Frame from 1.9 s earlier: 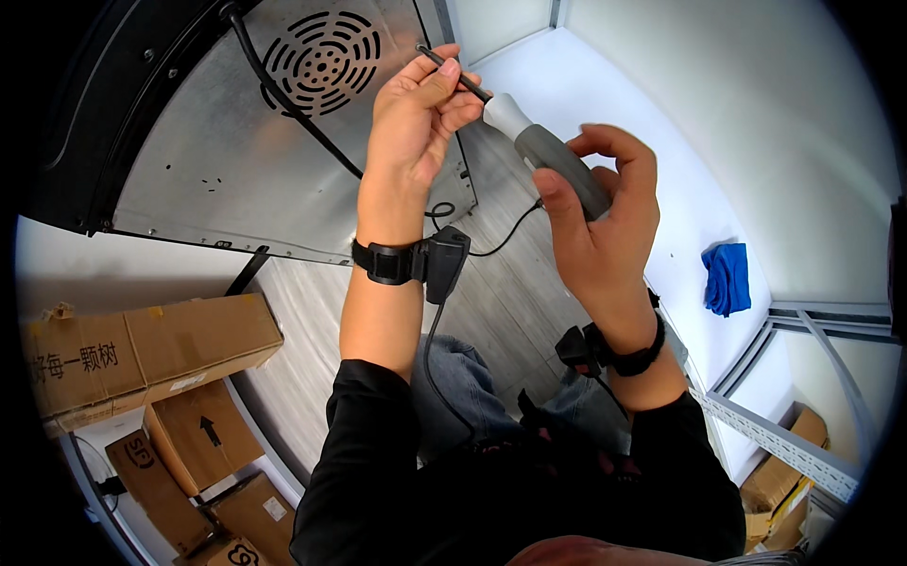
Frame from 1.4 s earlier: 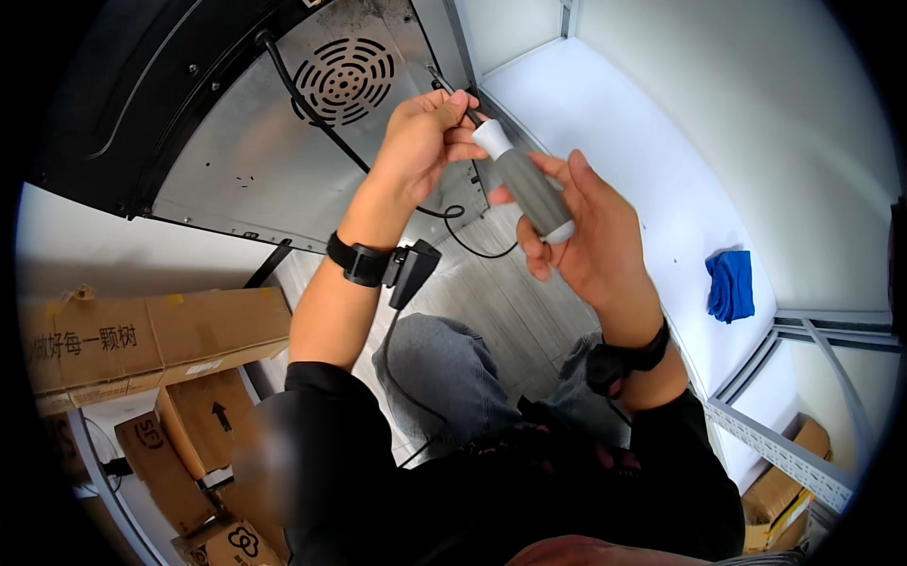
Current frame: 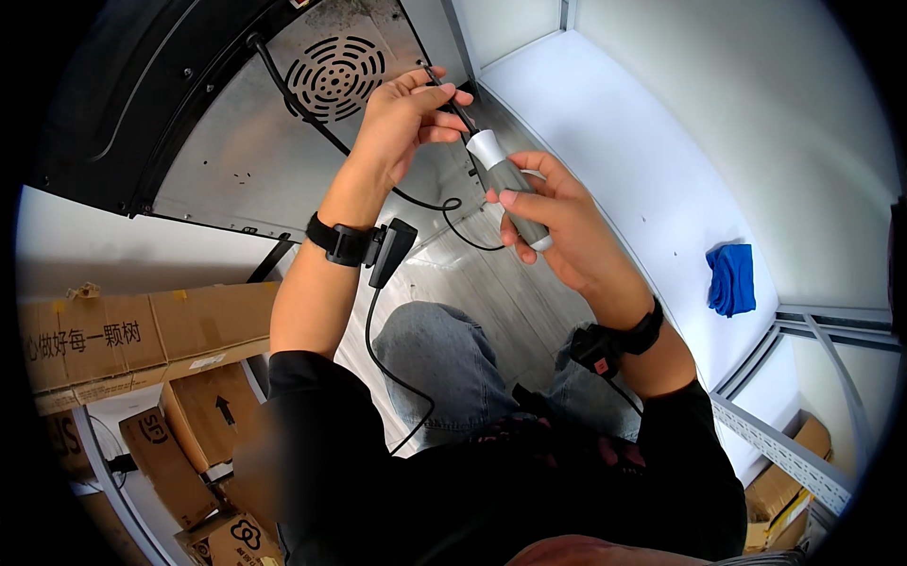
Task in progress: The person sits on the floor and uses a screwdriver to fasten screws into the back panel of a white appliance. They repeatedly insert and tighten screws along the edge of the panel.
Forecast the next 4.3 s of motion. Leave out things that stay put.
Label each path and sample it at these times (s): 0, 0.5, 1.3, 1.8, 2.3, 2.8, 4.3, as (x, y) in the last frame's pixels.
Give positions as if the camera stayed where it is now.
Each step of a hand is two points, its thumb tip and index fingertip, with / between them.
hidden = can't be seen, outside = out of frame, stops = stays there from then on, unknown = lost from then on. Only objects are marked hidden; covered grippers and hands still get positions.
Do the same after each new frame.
grey and white screwdriver: (489, 154) (570, 178) (668, 301) (679, 263) (689, 213) (483, 282) (243, 350)
left hand: (446, 85)/(448, 76) (478, 83)/(502, 89) (638, 239)/(636, 241) (634, 225)/(633, 222) (597, 219)/(595, 218) (334, 238)/(370, 220) (202, 257)/(222, 248)
right hand: (507, 191)/(502, 165) (596, 222)/(589, 187) (672, 325)/(674, 309) unknown

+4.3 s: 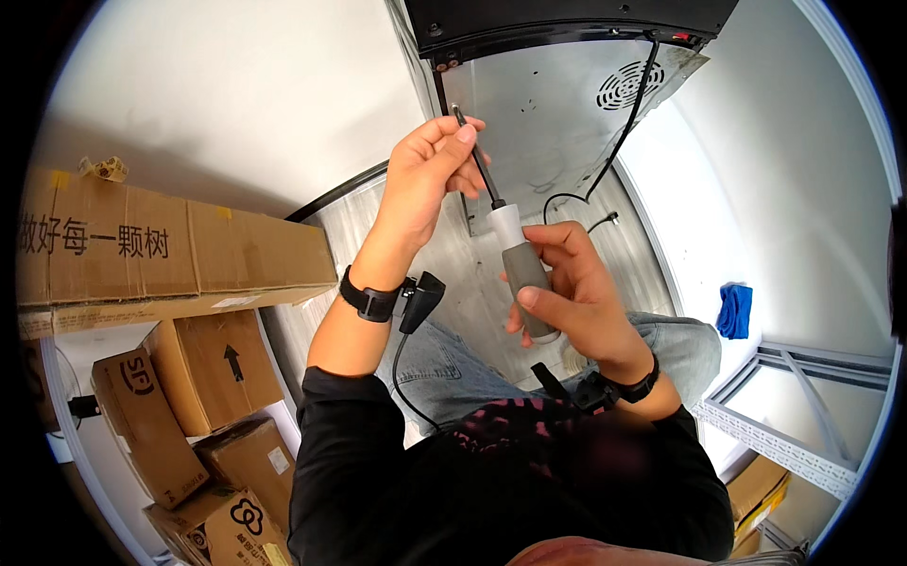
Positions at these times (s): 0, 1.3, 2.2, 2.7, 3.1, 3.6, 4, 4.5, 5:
grey and white screwdriver: (507, 228) (495, 233) (503, 230) (504, 230) (503, 233) (512, 230) (505, 233) (491, 237) (495, 235)
left hand: (465, 127)/(483, 131) (481, 136)/(483, 169) (493, 147)/(484, 182) (493, 142)/(493, 178) (492, 146)/(488, 179) (498, 141)/(498, 172) (496, 154)/(491, 178) (495, 167)/(498, 179) (477, 160)/(498, 159)
right hand: (524, 296)/(526, 233) (524, 301)/(482, 267) (535, 293)/(492, 257) (523, 298)/(493, 260) (525, 301)/(484, 255) (524, 300)/(504, 261) (535, 298)/(502, 265) (525, 306)/(487, 258) (515, 293)/(499, 261)

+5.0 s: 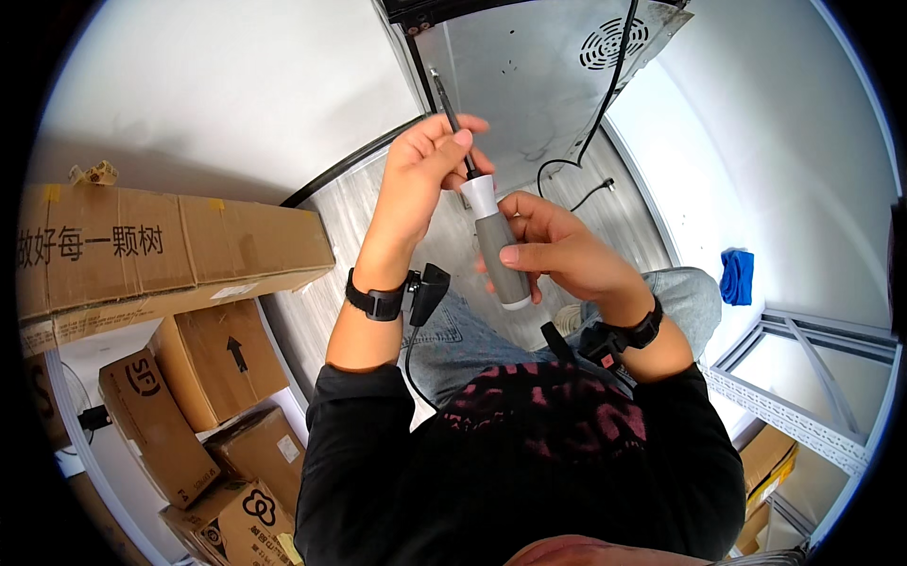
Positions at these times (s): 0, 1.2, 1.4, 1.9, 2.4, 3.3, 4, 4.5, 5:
grey and white screwdriver: (480, 198) (512, 186) (517, 190) (659, 199) (717, 197) (673, 219) (679, 131) (653, 165) (654, 154)
small metal screw: (434, 71) (432, 77) (433, 79) (548, 117) hidden hidden hidden hidden hidden
left hand: (458, 124)/(480, 123) (419, 82)/(443, 75) (424, 80)/(452, 75) (541, 119)/(559, 122) (676, 207)/(674, 210) (648, 225)/(649, 224) (601, 149)/(602, 144) (622, 100)/(623, 99) (624, 93)/(627, 91)
right hand: (503, 254)/(487, 224) (533, 243)/(517, 206) (534, 247)/(523, 208) (681, 243)/(663, 211) (702, 211)/(706, 203) (670, 226)/(677, 219) (694, 150)/(666, 140) (682, 179)/(649, 173) (683, 173)/(658, 166)

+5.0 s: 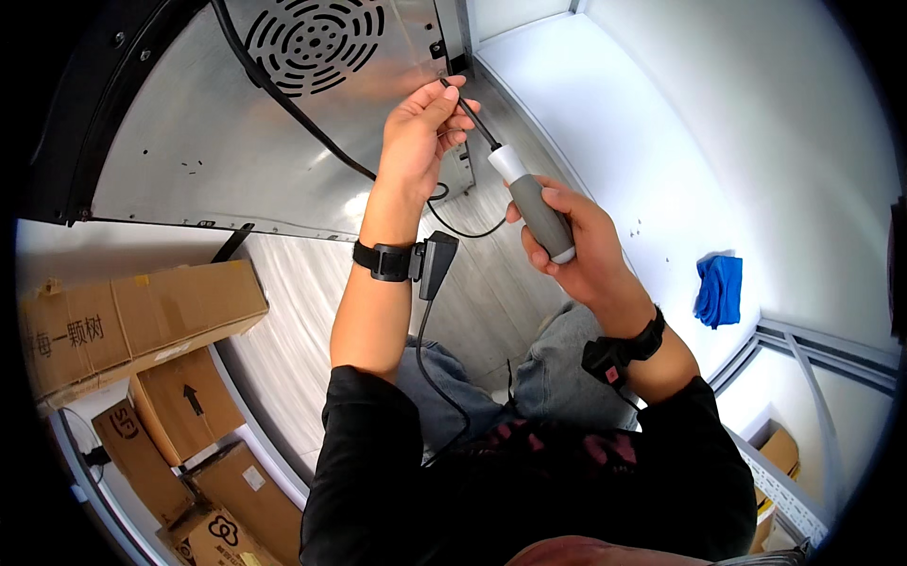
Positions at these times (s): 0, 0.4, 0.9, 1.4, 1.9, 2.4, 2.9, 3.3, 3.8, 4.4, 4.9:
grey and white screwdriver: (509, 167) (513, 165) (514, 162) (512, 161) (502, 169) (510, 166) (506, 170) (503, 174) (504, 180) (543, 190) (643, 263)
small metal screw: hidden (442, 73) (442, 73) (445, 73) (447, 73) (447, 75) (448, 75) (447, 77) (448, 74) (471, 98) hidden
left hand: (450, 89)/(465, 83) (454, 91)/(466, 81) (456, 88)/(465, 80) (463, 90)/(471, 83) (479, 99)/(484, 93) (493, 109)/(492, 105) (490, 110)/(491, 103) (489, 113)/(483, 101) (484, 106)/(475, 88) (462, 86)/(484, 92) (605, 201)/(606, 205)
right hand: (552, 189)/(517, 184) (557, 186)/(530, 181) (558, 185)/(531, 180) (537, 190)/(536, 168) (524, 201)/(516, 181) (519, 203)/(512, 183) (526, 199)/(506, 189) (512, 211)/(497, 196) (527, 205)/(505, 195) (573, 214)/(551, 200) (658, 277)/(645, 268)

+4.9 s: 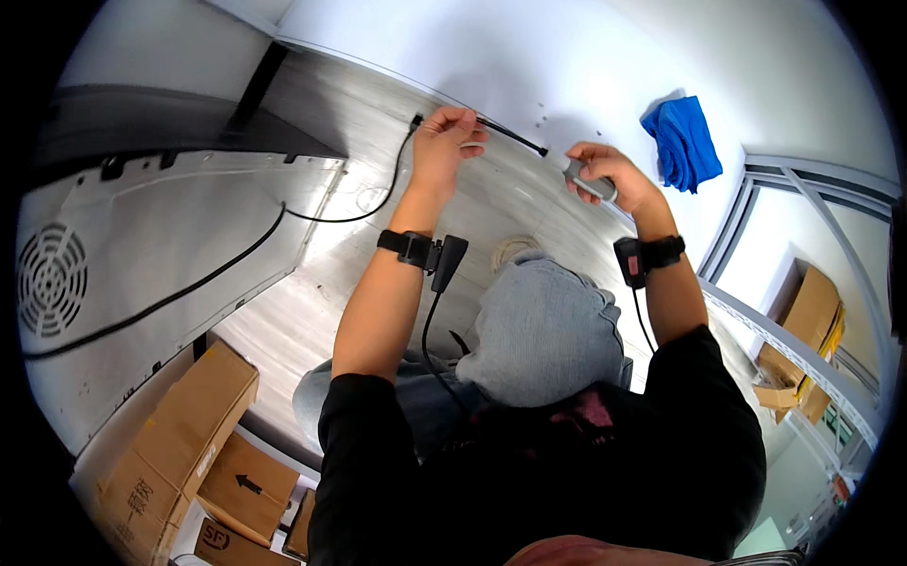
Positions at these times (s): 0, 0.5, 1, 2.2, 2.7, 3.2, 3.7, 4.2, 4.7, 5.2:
grey and white screwdriver: (558, 160) (590, 178) (577, 166) (227, 372) (227, 393) stops
left hand: (468, 112)/(472, 114) (484, 106)/(485, 107) (516, 127)/(515, 116) (169, 349)/(168, 325) (166, 358)/(164, 334) (168, 361)/(164, 338) (165, 360)/(164, 335) (163, 360)/(162, 335) (170, 361)/(165, 334) (171, 363)/(164, 335)
right hand: (584, 169)/(566, 163) (609, 195)/(598, 182) (591, 185)/(584, 170) (241, 392)/(241, 380) (239, 412)/(239, 407) (241, 411)/(238, 412) (235, 413)/(235, 413) (236, 428)/(234, 400) (242, 449)/(236, 416) (253, 445)/(248, 412)

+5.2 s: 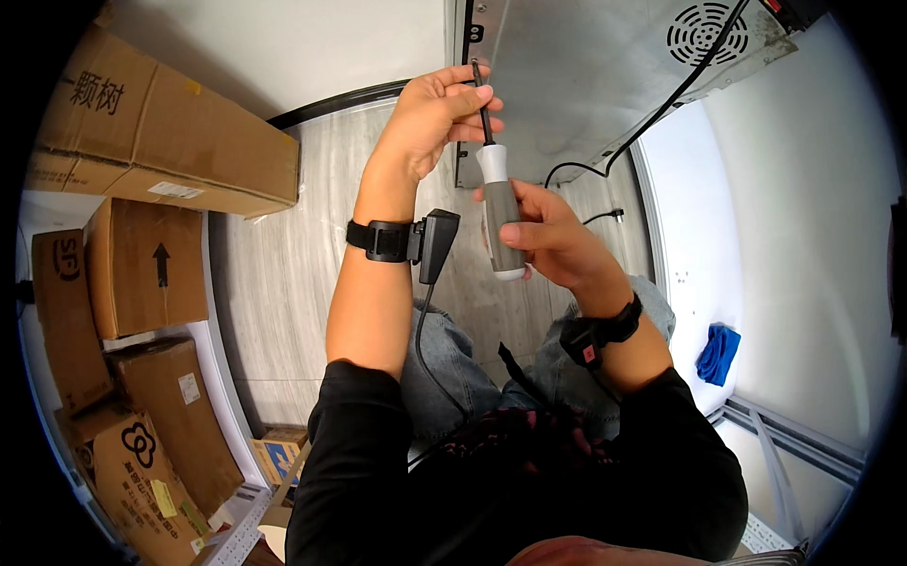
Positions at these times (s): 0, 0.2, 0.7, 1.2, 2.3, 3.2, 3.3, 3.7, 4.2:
grey and white screwdriver: (493, 167) (492, 169) (492, 171) (494, 171) (490, 173) (517, 187) (557, 184) (718, 234) (677, 318)
small metal screw: (475, 61) (475, 61) (474, 60) (473, 61) (472, 61) (473, 74) (491, 70) (671, 161) hidden
left hand: (491, 89)/(490, 75) (491, 92)/(489, 75) (494, 96)/(487, 77) (495, 96)/(485, 75) (489, 96)/(483, 78) (473, 62)/(496, 71) (493, 57)/(517, 68) (686, 161)/(685, 161) (679, 264)/(676, 265)
right hand: (504, 226)/(473, 205) (501, 225)/(472, 205) (505, 221)/(476, 207) (513, 216)/(478, 207) (509, 232)/(477, 215) (524, 258)/(513, 236) (572, 255)/(554, 233) (728, 261)/(716, 242) (685, 335)/(680, 332)

